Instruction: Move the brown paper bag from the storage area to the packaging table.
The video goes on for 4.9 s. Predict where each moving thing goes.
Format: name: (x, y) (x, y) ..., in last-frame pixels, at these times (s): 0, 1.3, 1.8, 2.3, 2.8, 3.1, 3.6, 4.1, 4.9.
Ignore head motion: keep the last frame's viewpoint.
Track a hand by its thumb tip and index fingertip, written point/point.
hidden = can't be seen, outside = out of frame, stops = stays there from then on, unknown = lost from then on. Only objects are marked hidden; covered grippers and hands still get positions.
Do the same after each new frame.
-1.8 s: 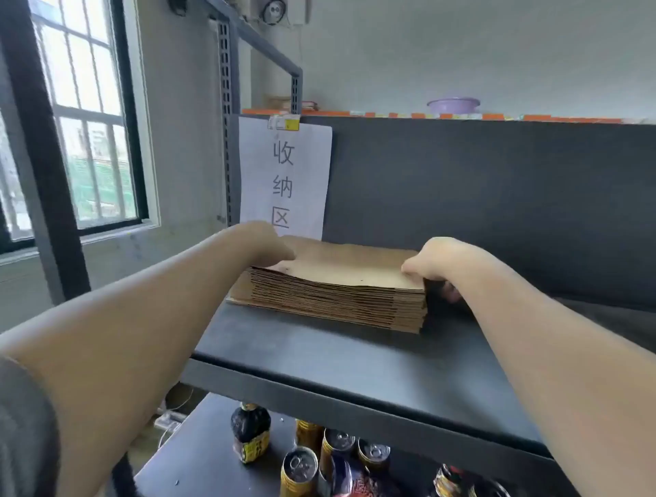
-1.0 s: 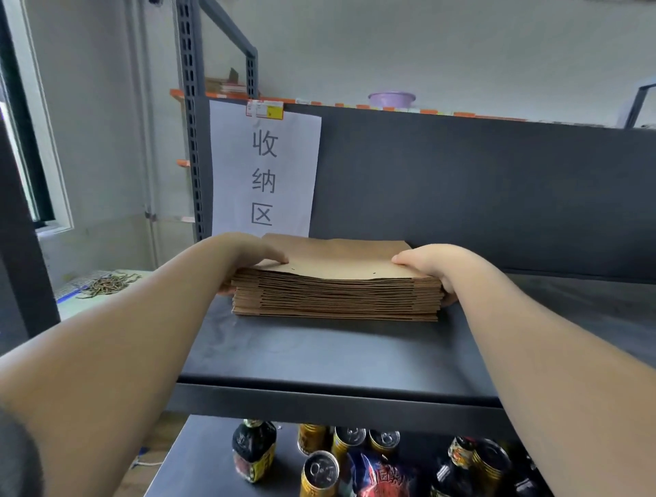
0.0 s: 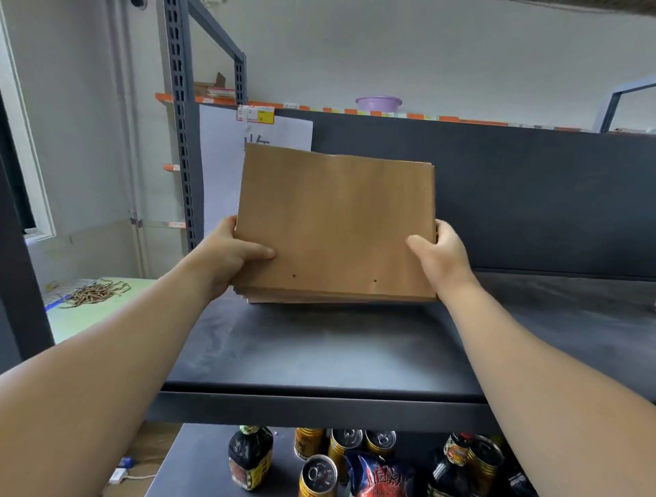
stack of brown paper bags: (336, 225) (296, 243) (102, 347) outside outside outside outside outside outside
left hand: (273, 256)/(257, 228) (168, 212)/(170, 248) unknown
right hand: (410, 238)/(411, 226) (373, 227)/(363, 247) (277, 249)/(278, 260) (30, 391)/(57, 377) outside outside outside outside outside

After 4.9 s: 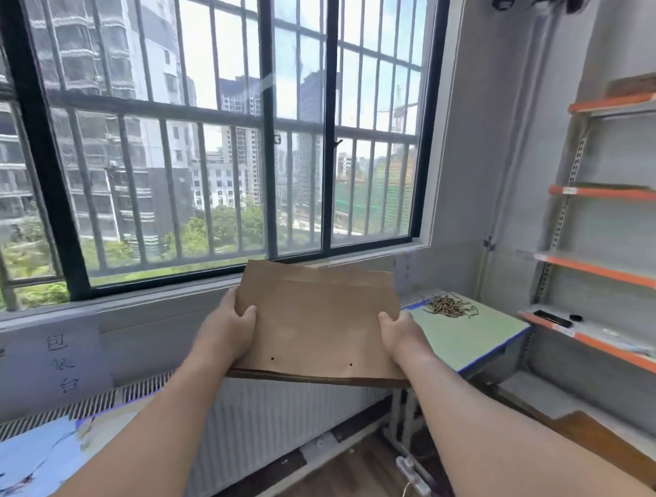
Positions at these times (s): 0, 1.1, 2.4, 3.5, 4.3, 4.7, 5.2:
stack of brown paper bags: (317, 323) (396, 306) (409, 290) (418, 287) (409, 297) (406, 307) (414, 308)
left hand: (252, 304)/(236, 285) (352, 289)/(345, 274) (378, 286)/(371, 278) (398, 289)/(386, 282) (393, 302)/(384, 293) (388, 309)/(378, 302) (397, 312)/(383, 306)
right hand: (385, 310)/(396, 316) (452, 308)/(464, 317) (441, 286)/(445, 294) (434, 280)/(436, 285) (422, 288)/(423, 292) (419, 297)/(421, 302) (423, 297)/(427, 301)

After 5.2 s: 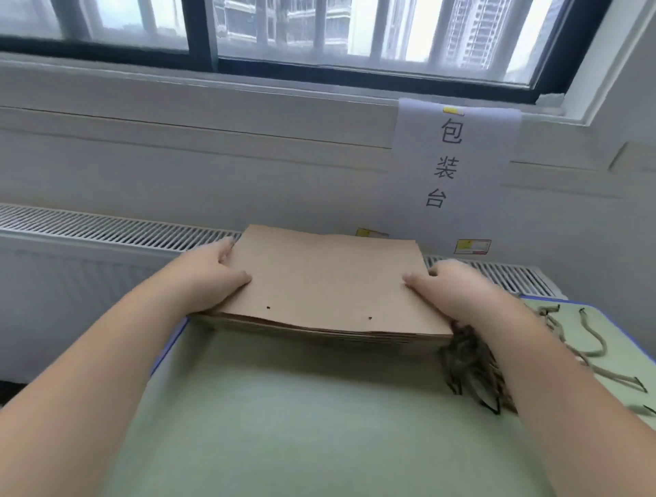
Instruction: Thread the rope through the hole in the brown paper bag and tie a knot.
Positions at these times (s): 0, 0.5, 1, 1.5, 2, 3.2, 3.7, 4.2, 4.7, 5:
stack of brown paper bags: (328, 288) (327, 299) (327, 299) (338, 305) (328, 320) (327, 312) stops
single brown paper bag: hidden (330, 283) (330, 283) (341, 288) (357, 307) (356, 290) stops
pile of brown ropes: (492, 364) (492, 364) (492, 364) (492, 364) (492, 364) (497, 401) (499, 432) (488, 423) stops
left hand: (245, 270)/(228, 234) (408, 312)/(406, 285) (407, 342)/(405, 311) (299, 309)/(288, 330) (329, 325)/(322, 363) (417, 344)/(401, 305) (415, 349)/(403, 304) (417, 341)/(404, 302) (425, 345)/(408, 308) (423, 351)/(408, 313)
right hand: (404, 269)/(426, 289) (495, 339)/(491, 328) (499, 371)/(470, 369) (492, 329)/(498, 340) (470, 350)/(479, 366) (469, 389)/(456, 339) (484, 422)/(478, 413) (540, 317)/(503, 281) (531, 327)/(520, 322) (519, 332)/(520, 333)

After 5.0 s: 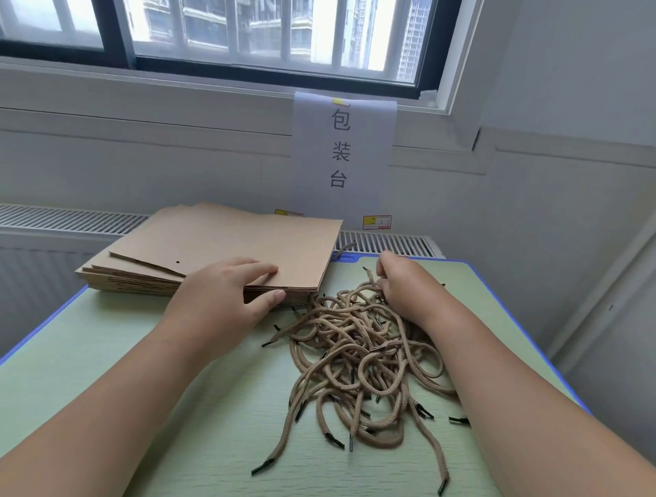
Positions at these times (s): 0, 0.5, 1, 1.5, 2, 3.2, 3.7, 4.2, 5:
single brown paper bag: (235, 245) (235, 245) (224, 240) (224, 240) (229, 246) (243, 220) (296, 210) (358, 188) (319, 202)
pile of brown ropes: (357, 354) (358, 352) (350, 374) stops
brown rope with black tips: hidden hidden hidden (329, 277) (360, 291) (291, 317) (364, 274) (394, 254) (375, 255)
left hand: (281, 284)/(277, 258) (276, 279)/(272, 260) (267, 270)/(263, 255) (274, 275)/(267, 256) (265, 275)/(272, 263) (224, 232)/(196, 215) (222, 220)/(198, 171) (295, 212)/(233, 121) (254, 196)/(260, 179)
right hand: (382, 276)/(381, 276) (357, 278)/(352, 282) (335, 277)/(317, 262) (353, 303)/(342, 314) (383, 265)/(362, 269) (287, 302)/(282, 306) (365, 228)/(361, 232) (396, 214)/(387, 223) (396, 200)/(386, 202)

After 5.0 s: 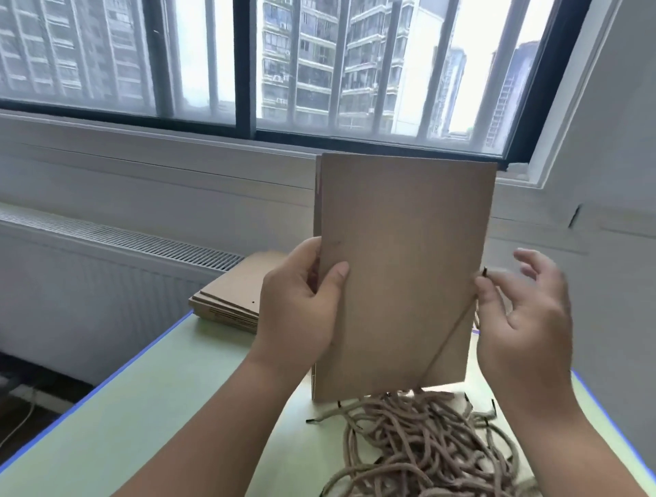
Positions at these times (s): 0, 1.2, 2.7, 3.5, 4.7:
single brown paper bag: (400, 275) (408, 277) (442, 271) (421, 266) (424, 265)
brown rope with black tips: (451, 333) (418, 357) (404, 305) (428, 295) (405, 304)
left hand: (341, 263)/(349, 249) (341, 264)/(375, 248) (389, 305)/(388, 318) (361, 330)/(376, 329) (360, 337)/(380, 334)
right hand: (479, 282)/(468, 280) (371, 252)/(375, 260) (414, 312)/(407, 319) (400, 360)/(419, 363) (399, 353)/(402, 369)

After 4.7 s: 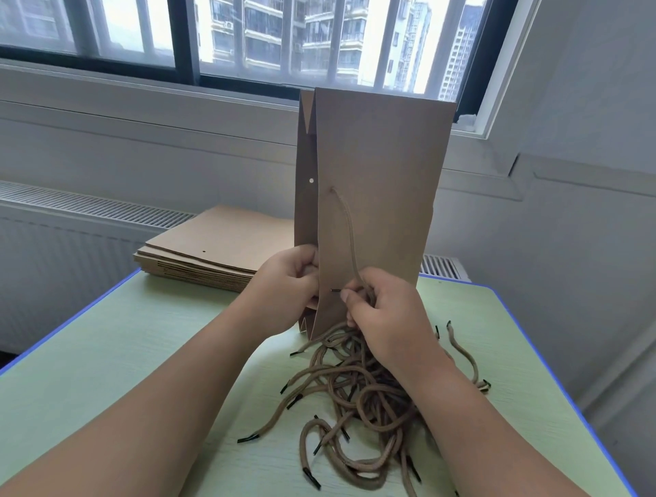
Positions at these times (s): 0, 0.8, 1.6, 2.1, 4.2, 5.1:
single brown paper bag: (371, 208) (391, 211) (374, 204) (367, 202) (407, 269) (352, 203)
brown rope with black tips: (352, 244) (371, 232) (375, 217) (351, 220) hidden hidden
left hand: (311, 279)/(331, 276) (321, 290)/(343, 296) (322, 263)/(330, 275) (328, 244)/(337, 248) (309, 257)/(351, 234) (294, 235)/(297, 240)
right hand: (347, 289)/(349, 303) (325, 283)/(364, 287) (343, 282)/(357, 278) (337, 282)/(346, 280) (502, 234)/(496, 204) (320, 337)/(310, 328)

